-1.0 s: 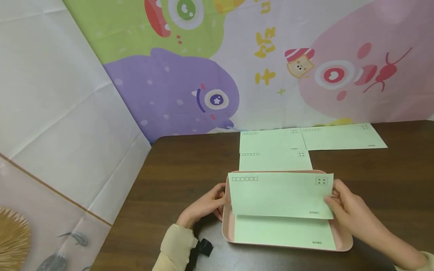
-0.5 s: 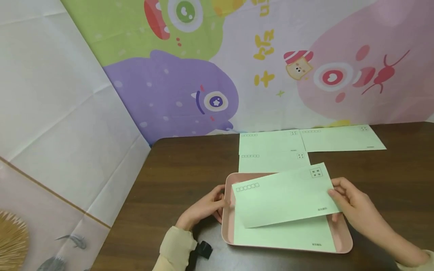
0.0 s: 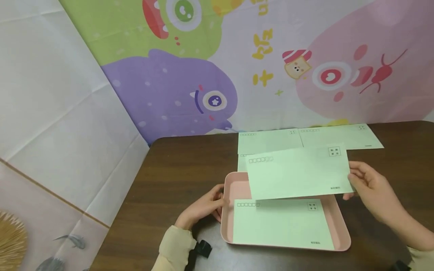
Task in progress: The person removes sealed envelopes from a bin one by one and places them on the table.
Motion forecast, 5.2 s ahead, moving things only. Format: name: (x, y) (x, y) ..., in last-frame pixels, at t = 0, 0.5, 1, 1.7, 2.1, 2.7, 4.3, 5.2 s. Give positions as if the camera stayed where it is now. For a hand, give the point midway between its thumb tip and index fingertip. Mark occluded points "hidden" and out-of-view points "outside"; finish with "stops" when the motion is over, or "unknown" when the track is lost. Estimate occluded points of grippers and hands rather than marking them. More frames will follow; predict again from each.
pale green envelope: (299, 173) (314, 156) (338, 141) (356, 148) (358, 156) (356, 163) stops
right hand: (336, 167) (351, 157) (374, 147) (395, 154) (397, 159) (397, 163) (400, 166) (318, 178)

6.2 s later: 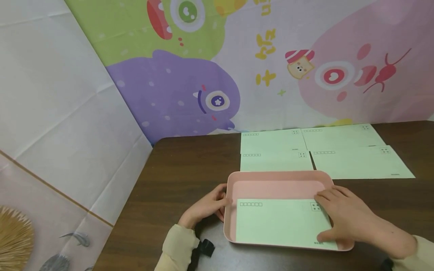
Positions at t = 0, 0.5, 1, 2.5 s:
pale green envelope: (284, 223) (284, 222) (284, 220) (284, 205)
right hand: (307, 213) (309, 212) (311, 201) (318, 186)

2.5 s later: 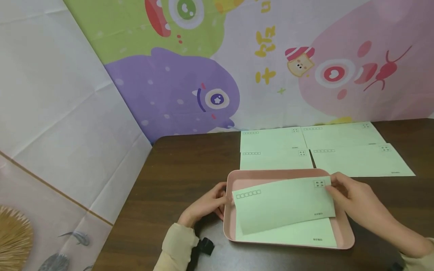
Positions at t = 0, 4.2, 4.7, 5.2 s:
pale green envelope: (284, 204) hidden hidden (384, 196)

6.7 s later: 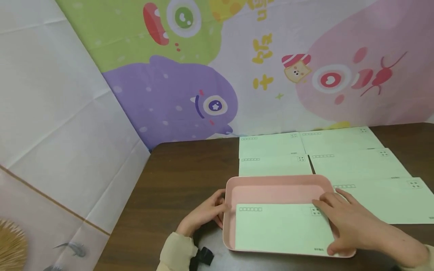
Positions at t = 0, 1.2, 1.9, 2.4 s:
right hand: (310, 220) (309, 209) (308, 212) (311, 219)

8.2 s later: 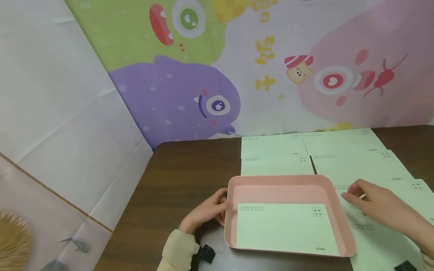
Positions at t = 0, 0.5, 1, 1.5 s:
left hand: (231, 194) (231, 195) (238, 197) (247, 213)
right hand: (336, 190) (325, 193) (327, 196) (326, 198)

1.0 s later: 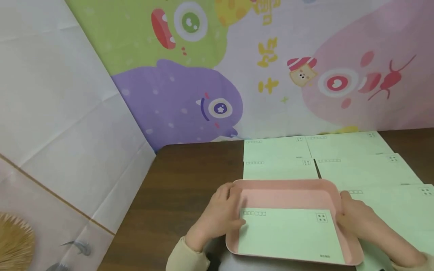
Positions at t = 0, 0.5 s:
left hand: (240, 201) (250, 217)

